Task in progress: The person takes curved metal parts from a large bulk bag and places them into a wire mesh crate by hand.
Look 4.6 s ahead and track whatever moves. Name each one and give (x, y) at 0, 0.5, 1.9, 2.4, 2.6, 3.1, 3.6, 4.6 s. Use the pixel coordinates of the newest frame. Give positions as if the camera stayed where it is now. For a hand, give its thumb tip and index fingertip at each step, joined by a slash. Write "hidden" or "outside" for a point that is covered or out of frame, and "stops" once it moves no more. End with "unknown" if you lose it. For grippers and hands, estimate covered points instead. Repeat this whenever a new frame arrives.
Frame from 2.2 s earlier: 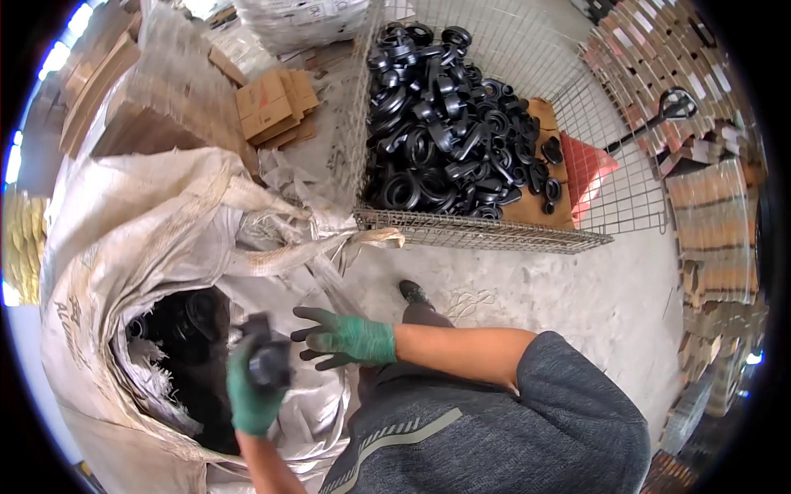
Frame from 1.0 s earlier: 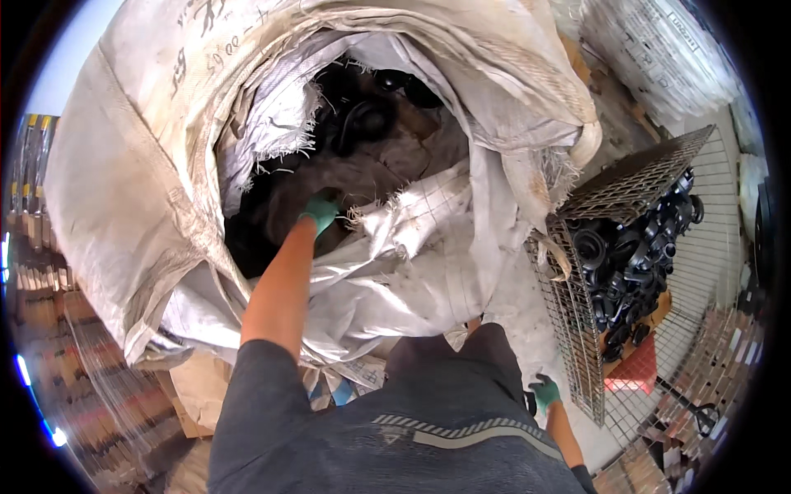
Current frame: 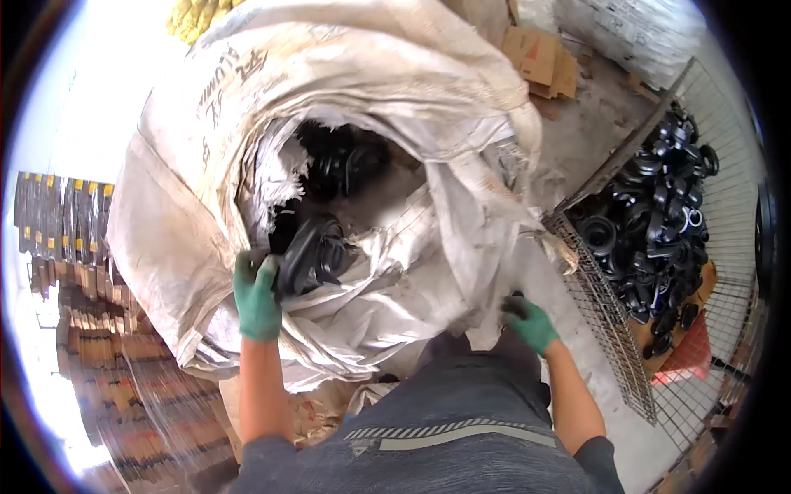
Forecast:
black curved metal part: (309, 256) (543, 296) hidden hidden hidden hidden hidden hidden
black curved metal part: (361, 167) (361, 167) (361, 171) (366, 264) (462, 294) (646, 284) hidden hidden
black curved metal part: hidden hidden hidden hidden hidden hidden (418, 213) (351, 197)
left hand: (278, 260)/(271, 258) (539, 290)/(534, 282) (386, 194)/(383, 180) (339, 278)/(350, 268) (394, 262)/(436, 263) (386, 231)/(378, 216) (416, 235)/(425, 250) (353, 211)/(326, 191)
right hand: (509, 317)/(506, 302) (556, 294)/(531, 286) (551, 420)/(559, 411) (495, 319)/(500, 287) (490, 333)/(492, 287) (652, 292)/(652, 294) (519, 302)/(522, 279) (509, 320)/(512, 305)

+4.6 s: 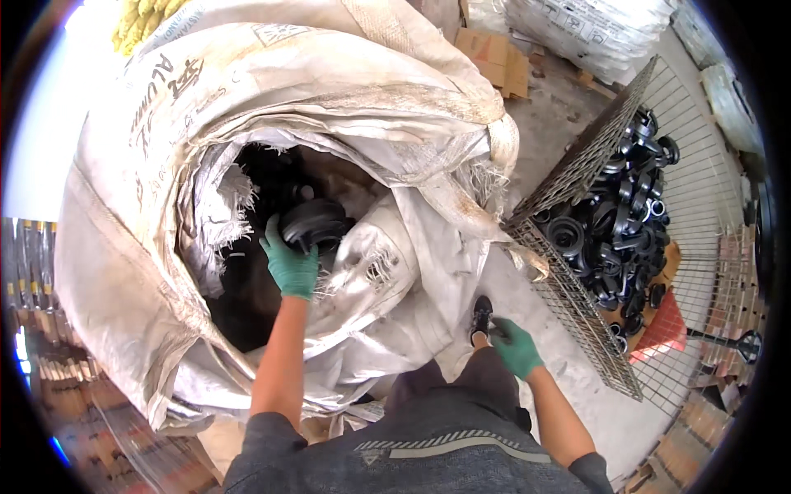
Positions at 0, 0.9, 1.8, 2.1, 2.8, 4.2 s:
black curved metal part: (314, 226) (471, 318) hidden hidden hidden hidden
black curved metal part: hidden hidden (291, 197) (281, 206) (464, 335) hidden
left hand: (316, 240)/(284, 219) (390, 298)/(384, 283) (311, 216)/(306, 213) (316, 213)/(312, 208) (390, 313)/(420, 294) (264, 301)/(259, 289)
right hand: (494, 339)/(495, 322) (521, 341)/(497, 304) (552, 347)/(549, 344) (547, 469)/(545, 472) (513, 360)/(493, 336) (556, 409)/(556, 405)

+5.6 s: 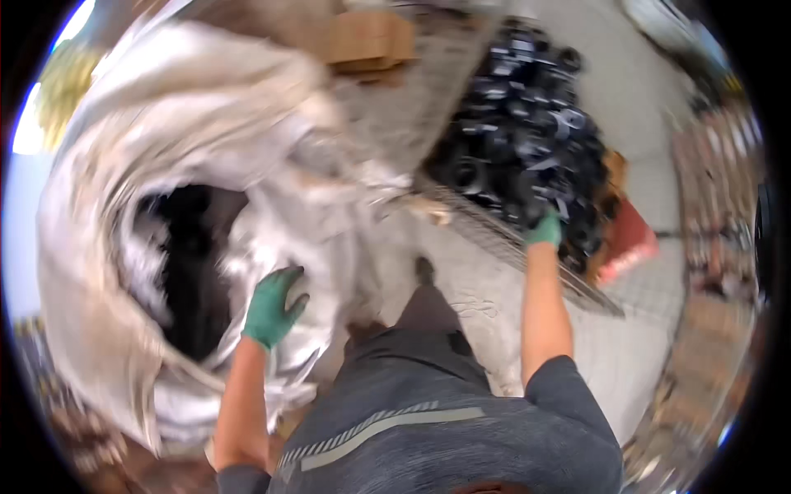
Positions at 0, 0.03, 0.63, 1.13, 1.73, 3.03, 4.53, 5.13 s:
black curved metal part: hidden hidden (234, 298) (178, 290) (447, 240) hidden hidden hidden
black curved metal part: hidden hidden hidden hidden hidden hidden (185, 241) (205, 243)
left hand: (313, 298)/(307, 270) (293, 304)/(286, 279) (237, 306)/(241, 293) (174, 303)/(170, 287) (386, 236)/(391, 230) (236, 320)/(231, 304) (219, 270)/(214, 260) (202, 239)/(197, 237)
right hand: (535, 202)/(531, 201) (541, 198)/(536, 196) (515, 355)/(516, 350) (456, 307)/(456, 305) (488, 258)/(479, 248) (476, 340)/(478, 330) (477, 264)/(474, 258) (523, 404)/(528, 392)

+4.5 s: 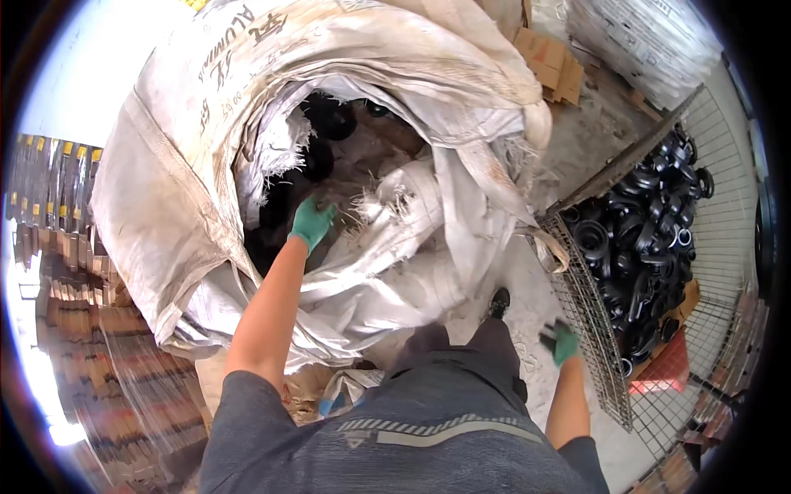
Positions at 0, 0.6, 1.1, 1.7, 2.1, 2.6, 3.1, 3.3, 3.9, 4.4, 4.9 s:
black curved metal part: (315, 161) (316, 171) (386, 241) (634, 294) hidden hidden hidden hidden hidden hidden hidden
black curved metal part: hidden hidden hidden hidden hidden hidden hidden (385, 148) (526, 268) (666, 251) hidden
left hand: (337, 206)/(335, 194) (316, 166)/(310, 163) (350, 266)/(353, 226) (450, 277)/(456, 251) (366, 185)/(368, 180) (392, 122)/(384, 117) (385, 119)/(378, 114) (379, 124)/(372, 113) (509, 247)/(508, 225) (643, 244)/(644, 231) (346, 141)/(347, 138)
right hand: (559, 323)/(557, 317) (523, 464)/(531, 456) (495, 294)/(487, 276) (634, 293)/(644, 281) (623, 180)/(628, 164) (607, 166)/(611, 166) (609, 168)/(612, 167) (606, 164)/(609, 163) (587, 176)/(582, 170) (593, 177)/(586, 167) (597, 165)/(601, 167)

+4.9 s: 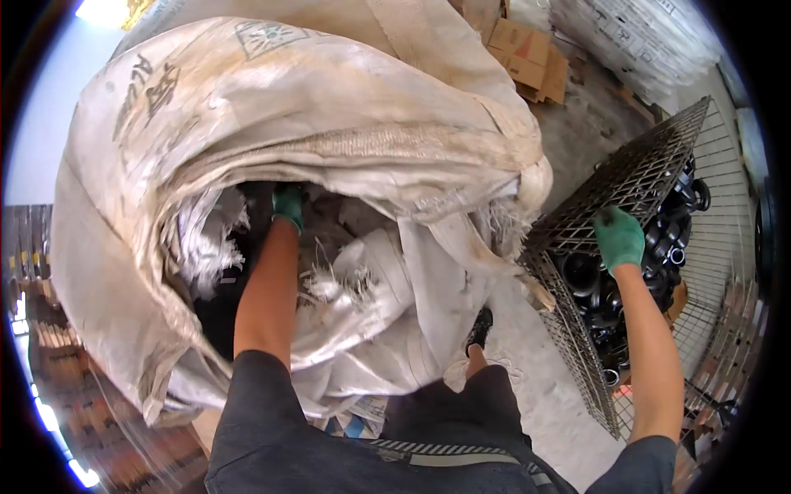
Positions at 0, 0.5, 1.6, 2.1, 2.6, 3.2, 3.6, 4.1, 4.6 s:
black curved metal part: hidden hidden (306, 192) (294, 231) (285, 269) (628, 309) hidden hidden hidden
left hand: (298, 176)/(300, 171) (297, 170)/(300, 166) (512, 255)/(513, 233) (307, 196)/(301, 186) (257, 263)/(267, 248) (612, 356)/(609, 337) (420, 274)/(421, 254) (285, 200)/(281, 192) (274, 339)/(263, 283)
right hand: (601, 214)/(605, 213) (606, 214)/(607, 212) (599, 222)/(603, 218) (608, 222)/(611, 221) (598, 224)/(602, 222) (575, 215)/(572, 212) (600, 218)/(602, 214) (613, 226)/(616, 223) (593, 223)/(596, 226)

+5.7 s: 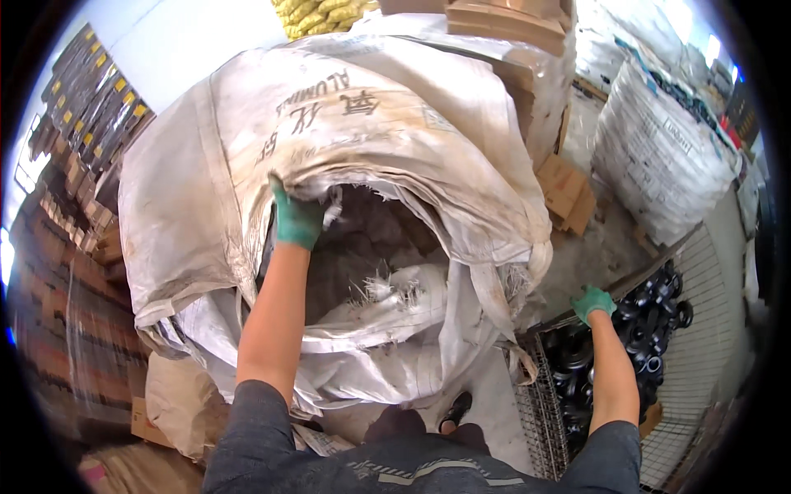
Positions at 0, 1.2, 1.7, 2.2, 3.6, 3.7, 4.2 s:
large white woven bulk bag: (336, 222) (316, 300) (335, 286) (327, 285) (326, 251) (333, 261) (344, 261)
left hand: (272, 171)/(310, 155) (264, 325)/(264, 293) (247, 152)/(230, 136) (322, 303)/(310, 285) (258, 206)/(242, 188) (270, 220)/(258, 202) (408, 358)/(410, 328)
right hand: (574, 298)/(587, 287) (458, 348)/(454, 311) (469, 152)/(478, 128) (446, 216)/(457, 196) (430, 195)/(443, 185) (429, 203)/(443, 202) (432, 173)/(445, 171)

